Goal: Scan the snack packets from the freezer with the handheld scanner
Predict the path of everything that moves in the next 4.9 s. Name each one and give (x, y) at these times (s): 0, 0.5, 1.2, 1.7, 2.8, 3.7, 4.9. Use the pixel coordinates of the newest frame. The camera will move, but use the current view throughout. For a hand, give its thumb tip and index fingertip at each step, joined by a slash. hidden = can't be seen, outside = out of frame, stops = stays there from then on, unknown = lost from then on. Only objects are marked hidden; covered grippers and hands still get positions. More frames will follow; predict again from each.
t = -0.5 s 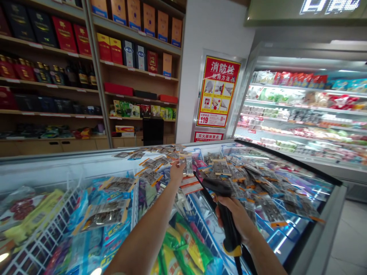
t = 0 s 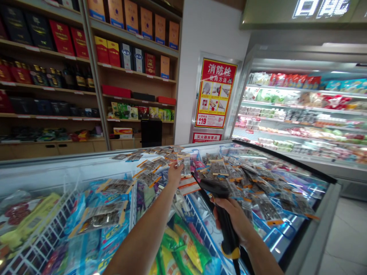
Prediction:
black and yellow handheld barcode scanner: (222, 212) (223, 214) (222, 215) (221, 214) (286, 203) (245, 194) (225, 205)
right hand: (215, 198)/(211, 203) (215, 199)/(216, 206) (215, 200)/(213, 206) (215, 197)/(213, 203) (279, 187)/(277, 192) (238, 182)/(238, 189) (219, 191)/(218, 200)

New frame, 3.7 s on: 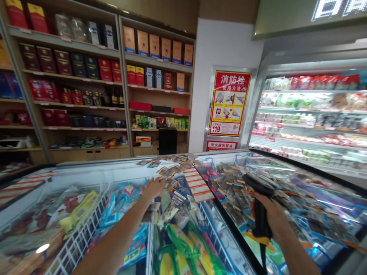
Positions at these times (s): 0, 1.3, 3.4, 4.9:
black and yellow handheld barcode scanner: (261, 206) (239, 215) stops
left hand: (165, 183)/(165, 182) (205, 170)/(204, 169) unknown
right hand: (252, 192)/(253, 200) (233, 200)/(232, 210) (232, 202)/(229, 208) (233, 199)/(230, 206)

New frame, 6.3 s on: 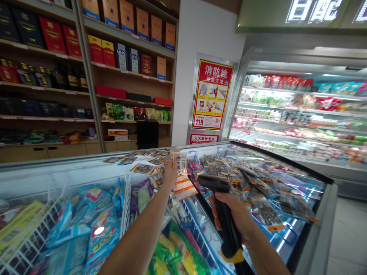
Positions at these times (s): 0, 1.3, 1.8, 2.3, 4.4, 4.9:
black and yellow handheld barcode scanner: (223, 210) (223, 214) (224, 214) (224, 212) (222, 210) (282, 202)
clear snack packet with orange edges: (180, 163) (180, 164) (181, 165) (182, 166) (186, 166) (193, 164)
right hand: (216, 192)/(213, 201) (215, 195)/(213, 204) (217, 194)/(214, 203) (217, 193)/(216, 202) (214, 193)/(214, 203) (270, 186)/(274, 194)

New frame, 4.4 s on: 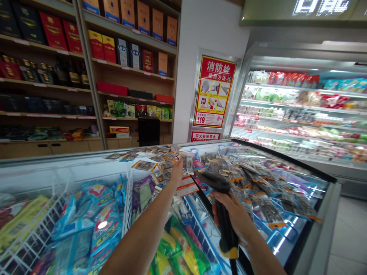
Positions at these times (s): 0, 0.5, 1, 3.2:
black and yellow handheld barcode scanner: (222, 208) (283, 200) (320, 215) (228, 206)
clear snack packet with orange edges: (187, 163) (194, 162) (220, 158) hidden
left hand: (181, 160)/(184, 160) (189, 158)/(194, 159) (222, 156)/(217, 153) (184, 177)/(183, 175)
right hand: (214, 191)/(214, 200) (271, 184)/(275, 192) (303, 194)/(307, 205) (219, 190)/(220, 199)

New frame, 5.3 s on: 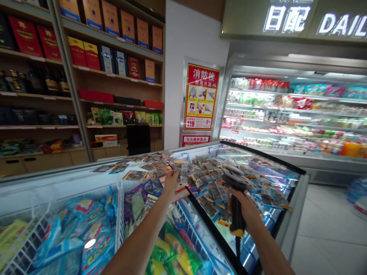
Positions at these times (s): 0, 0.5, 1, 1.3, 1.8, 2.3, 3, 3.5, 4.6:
black and yellow handheld barcode scanner: (236, 200) (288, 209) (274, 211) (242, 199) (217, 198) (207, 205) (198, 218) (202, 215) (202, 216)
clear snack packet with orange edges: (181, 172) (218, 175) hidden hidden hidden hidden hidden hidden hidden
clear snack packet with orange edges: hidden hidden hidden (157, 176) (166, 181) (169, 175) (168, 177) hidden (172, 171)
left hand: (179, 171)/(180, 170) (223, 179)/(221, 175) (196, 174)/(194, 167) (164, 178)/(163, 179) (163, 181)/(158, 177) (165, 173)/(165, 170) (164, 170)/(164, 169) unknown
right hand: (229, 189)/(231, 198) (279, 195)/(280, 199) (265, 196)/(267, 200) (236, 187)/(237, 192) (211, 185)/(212, 191) (200, 193)/(201, 201) (190, 202)/(190, 209) (195, 200)/(195, 204) (196, 200)/(193, 207)

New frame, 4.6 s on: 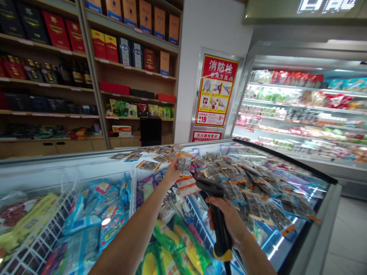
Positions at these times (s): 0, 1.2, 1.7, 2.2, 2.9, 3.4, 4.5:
black and yellow handheld barcode scanner: (217, 214) (303, 216) (305, 224) (253, 198) (223, 200) (226, 204) (223, 209)
clear snack packet with orange edges: (184, 164) (229, 170) hidden hidden hidden hidden hidden
clear snack packet with orange edges: (149, 166) (149, 166) (149, 166) (149, 167) (181, 177) (181, 171) (191, 164)
left hand: (184, 172)/(180, 152) (227, 178)/(229, 163) (228, 180)/(229, 167) (160, 168)/(158, 167) (175, 179)/(183, 174) (186, 182)/(179, 166) (190, 164)/(188, 160)
right hand: (210, 197)/(207, 203) (293, 199)/(292, 205) (295, 205)/(296, 211) (246, 184)/(245, 188) (216, 187)/(217, 196) (219, 190)/(220, 198) (217, 192)/(213, 199)

